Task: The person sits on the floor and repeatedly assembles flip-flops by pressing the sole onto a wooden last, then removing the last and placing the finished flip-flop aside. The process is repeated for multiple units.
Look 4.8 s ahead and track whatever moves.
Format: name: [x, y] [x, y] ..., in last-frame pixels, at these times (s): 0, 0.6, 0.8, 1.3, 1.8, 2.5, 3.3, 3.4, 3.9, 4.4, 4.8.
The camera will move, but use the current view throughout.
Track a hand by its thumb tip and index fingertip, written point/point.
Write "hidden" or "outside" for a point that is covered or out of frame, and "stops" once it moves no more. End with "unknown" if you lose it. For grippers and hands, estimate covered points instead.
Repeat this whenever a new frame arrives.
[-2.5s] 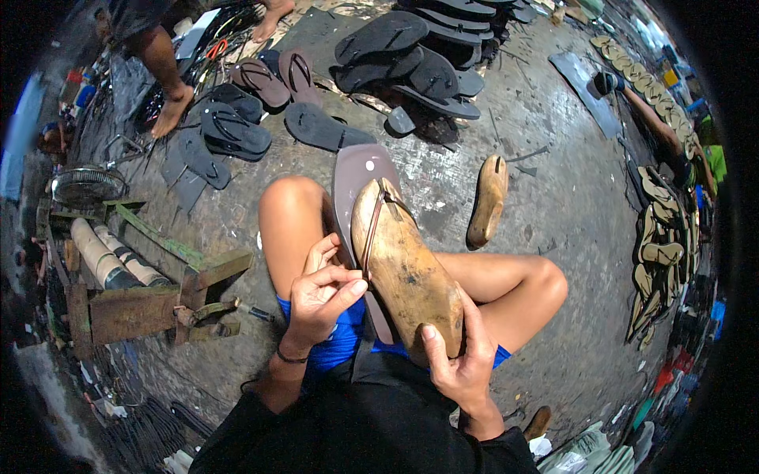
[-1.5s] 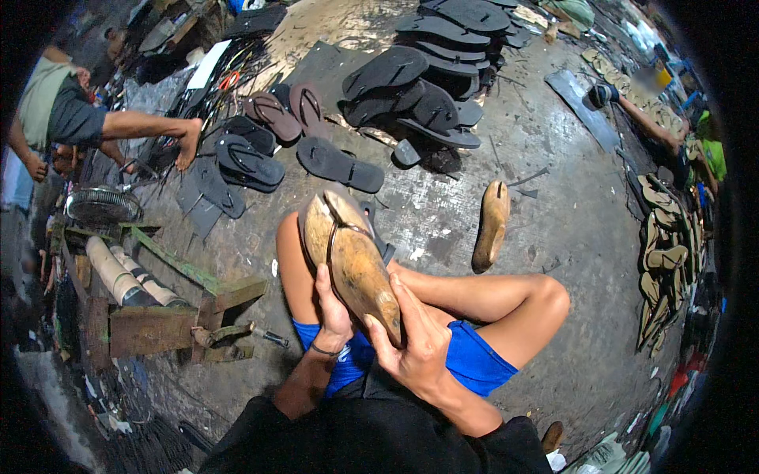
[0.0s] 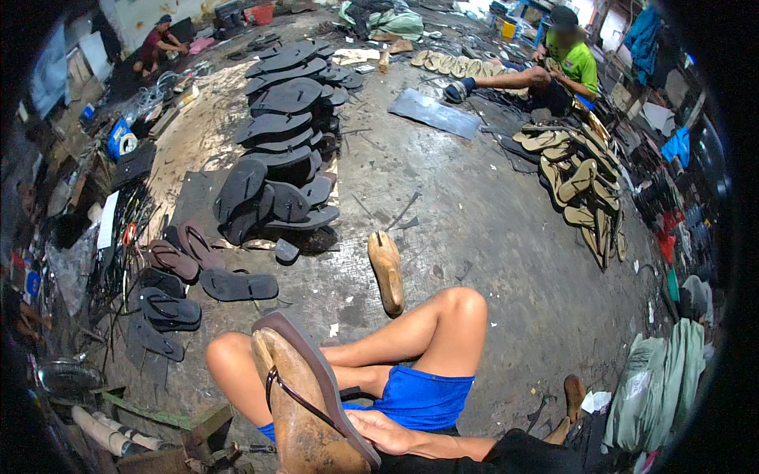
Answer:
wooden shoe last: [302, 409] [306, 385] [323, 379] [385, 404] [374, 402] [340, 378] [309, 353] [320, 326] [275, 297] stops
brown flip-flop: [314, 379] [321, 338] [341, 342] [385, 400] [388, 374] [340, 363] [247, 325] [263, 337] [324, 354] [192, 273] [165, 274]
left hand: [329, 430]/[329, 382] [337, 470]/[288, 371] [345, 396]/[312, 359] [361, 434]/[377, 437] [354, 443]/[371, 427] [314, 411]/[311, 382] [198, 320]/[232, 301] [195, 327]/[237, 295] [279, 334]/[320, 315] [189, 287]/[190, 285] [243, 271]/[232, 261]
right hand: [348, 417]/[330, 426] [354, 413]/[342, 381] [386, 411]/[350, 365] [449, 413]/[402, 386] [432, 421]/[392, 377] [331, 411]/[329, 370] [359, 351]/[352, 329] [357, 332]/[360, 310] [316, 311]/[310, 299] [337, 290]/[338, 279] [328, 232]/[331, 233]

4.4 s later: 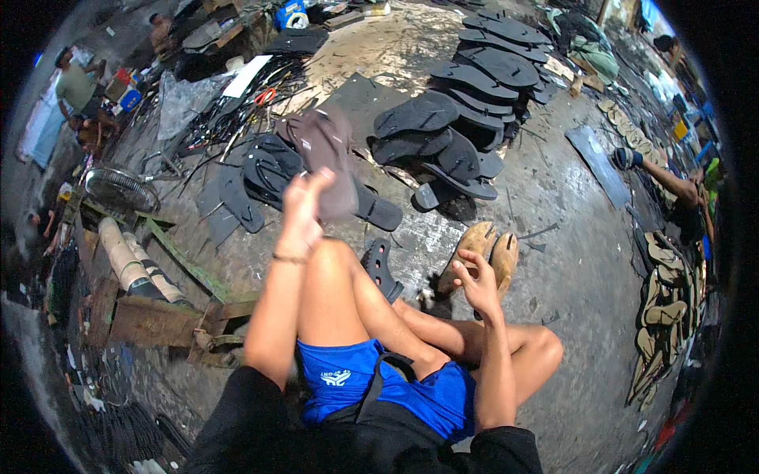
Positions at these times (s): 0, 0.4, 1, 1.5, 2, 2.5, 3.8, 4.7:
wooden shoe last: [467, 252] [467, 252] [467, 252] [467, 252] [467, 252] [479, 274] [383, 341] [360, 306]
brown flip-flop: [325, 164] [292, 150] stops
black flip-flop: [460, 184] [460, 184] [446, 219] [421, 339] [398, 307] [394, 315] [351, 303] [347, 320]
left hand: [326, 175]/[325, 173] [387, 191]/[379, 176] [423, 259]/[453, 229] [384, 368]/[417, 342] [382, 305]/[379, 272] [394, 329]/[410, 303] [318, 305]/[374, 293] [318, 311]/[354, 296]
right hand: [456, 263]/[460, 253] [473, 206]/[471, 208] [457, 262]/[478, 246] [435, 375]/[432, 341] [445, 271]/[473, 240] [486, 309]/[479, 291] [402, 404]/[423, 363] [366, 358]/[393, 326]

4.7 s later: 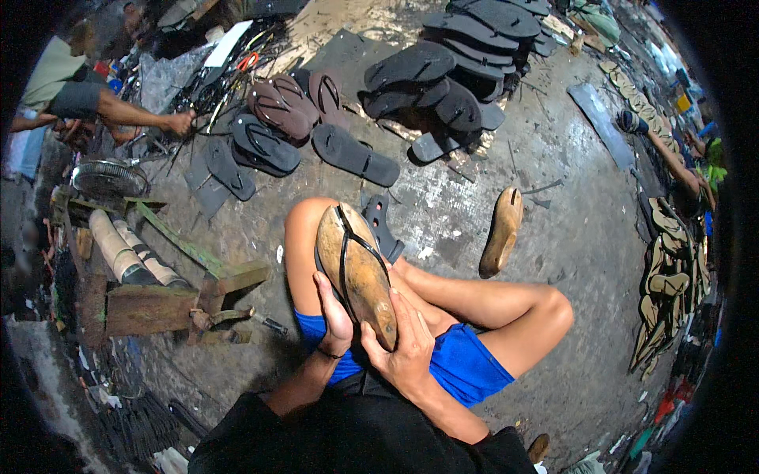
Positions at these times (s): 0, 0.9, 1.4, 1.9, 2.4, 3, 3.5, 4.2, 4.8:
wooden shoe last: [357, 273] [417, 259] [395, 335] [464, 322] [475, 376] [490, 379] [473, 330] [445, 264] [456, 228]
black flip-flop: [346, 284] [411, 267] [431, 321] [448, 289] [453, 358] [473, 349] [424, 267] [411, 239] [366, 212]
left hand: [316, 276]/[353, 258] [409, 278]/[404, 244] [356, 446]/[360, 318] [445, 327]/[433, 281] [422, 381]/[414, 396] [414, 391]/[398, 408] [391, 317]/[397, 271] [372, 302]/[395, 248] [329, 169]/[396, 160]
right hand: [369, 325]/[396, 289] [413, 343]/[429, 297] [429, 386]/[400, 399] [488, 372]/[454, 296] [513, 405]/[485, 354] [512, 428]/[482, 365] [399, 320]/[431, 263] [445, 322]/[480, 253] [460, 249]/[478, 229]

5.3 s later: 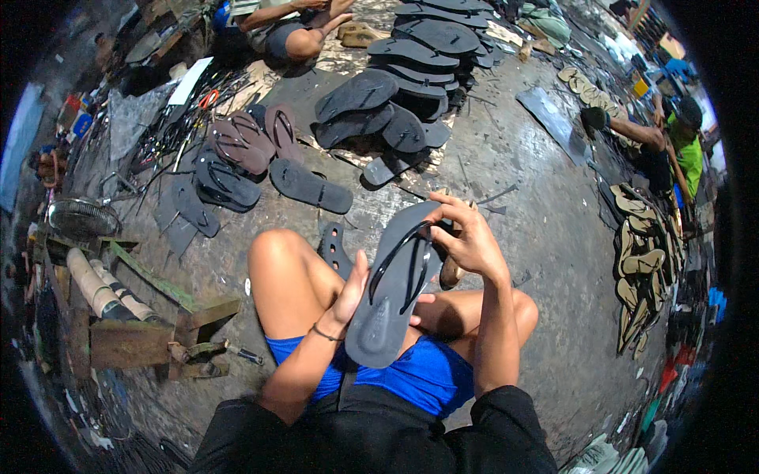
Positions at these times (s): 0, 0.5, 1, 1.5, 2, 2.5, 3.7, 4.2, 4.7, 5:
wooden shoe last: [449, 263] [449, 263] [449, 263] [449, 263] [449, 263] [449, 263] [435, 227] [388, 347] [357, 340] [332, 315]
black flip-flop: [394, 284] [276, 133] [256, 124] stops
brown flip-flop with dark sole: [391, 166] [391, 166] [391, 166] [389, 172] [398, 180] [346, 315] [346, 336] [319, 268] [313, 295] [310, 301]
dark grey flip-flop: [311, 187] [311, 187] [303, 191] [322, 174] stops
left hand: [363, 248]/[420, 260] [274, 138]/[269, 133] [311, 188]/[321, 170] [328, 167]/[323, 148] [438, 233]/[393, 166] [334, 358]/[349, 322] [342, 353]/[362, 330] [318, 265]/[343, 258] [289, 304]/[340, 290] [288, 300]/[340, 287]
right hand: [431, 234]/[430, 221] [430, 223]/[437, 208] [404, 226]/[408, 224] [393, 179]/[391, 185] [382, 279]/[401, 271] [377, 367]/[398, 330] [422, 247]/[445, 237] [439, 376]/[414, 353] [380, 394]/[399, 350] [352, 367]/[372, 325]

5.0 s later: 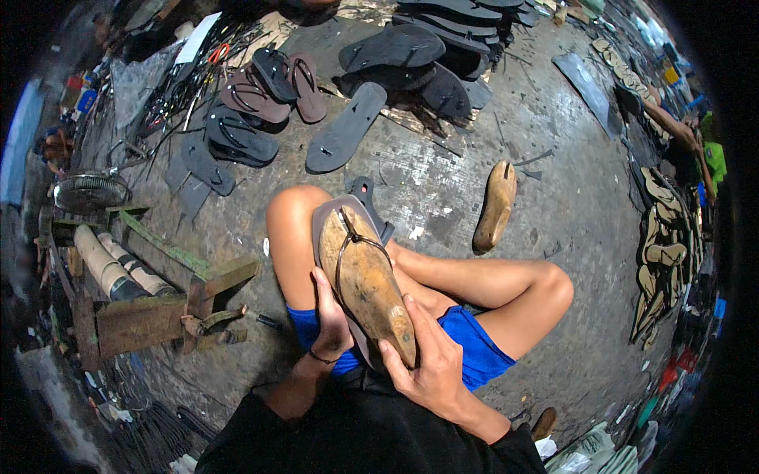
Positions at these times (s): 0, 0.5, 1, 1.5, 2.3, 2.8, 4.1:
wooden shoe last: [365, 284] [402, 264] [382, 281] [356, 260] [395, 215] [397, 322] [445, 319]
brown flip-flop with dark sole: [344, 273] [382, 244] [358, 260] [346, 254] [390, 225] [433, 290] [433, 301]
left hand: [315, 267]/[372, 251] [366, 281]/[363, 276] [309, 251]/[387, 237] [310, 250]/[369, 234] [394, 211]/[394, 202] [371, 405]/[381, 296] [407, 327]/[412, 333]
right hand: [387, 343]/[412, 298] [417, 334]/[449, 291] [403, 348]/[431, 304] [375, 311]/[401, 274] [390, 307]/[433, 250] [434, 351]/[403, 334] [494, 357]/[453, 318]

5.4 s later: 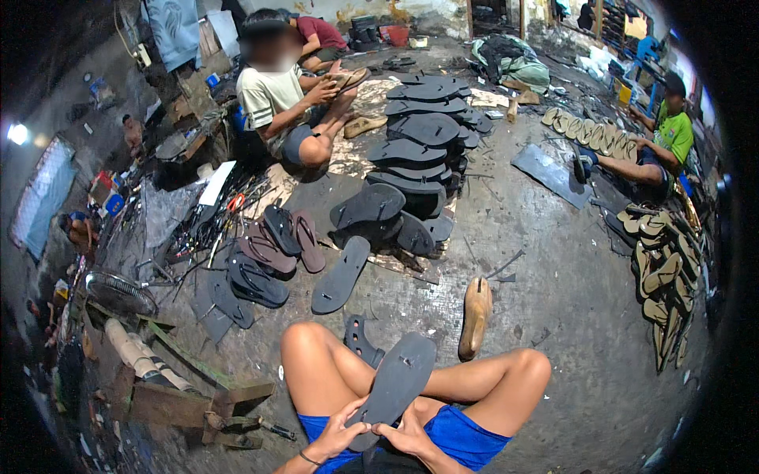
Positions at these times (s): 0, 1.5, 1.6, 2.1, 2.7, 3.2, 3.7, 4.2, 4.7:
brown flip-flop with dark sole: [394, 389] [381, 324] [316, 283] [248, 256] stops
dark grey flip-flop: [340, 275] [340, 275] [340, 275] [343, 273] [368, 291] stops
black flip-flop: [368, 206] [368, 206] [368, 206] [368, 206] [365, 203] [347, 273] [375, 392] [374, 400] [360, 384]
left hand: [369, 429]/[367, 401] [367, 343]/[364, 327] [311, 301]/[309, 294] [322, 305]/[306, 290] [320, 301]/[314, 286] [357, 297]/[364, 257] [364, 405]/[373, 375] [368, 421]/[377, 392] [353, 386]/[340, 360]
right hand: [372, 428]/[386, 396] [429, 310]/[435, 291] [429, 314]/[435, 297] [424, 329]/[430, 319] [405, 207]/[427, 190] [392, 275]/[405, 254] [402, 411]/[395, 384] [401, 418]/[391, 386] [401, 365]/[408, 323]

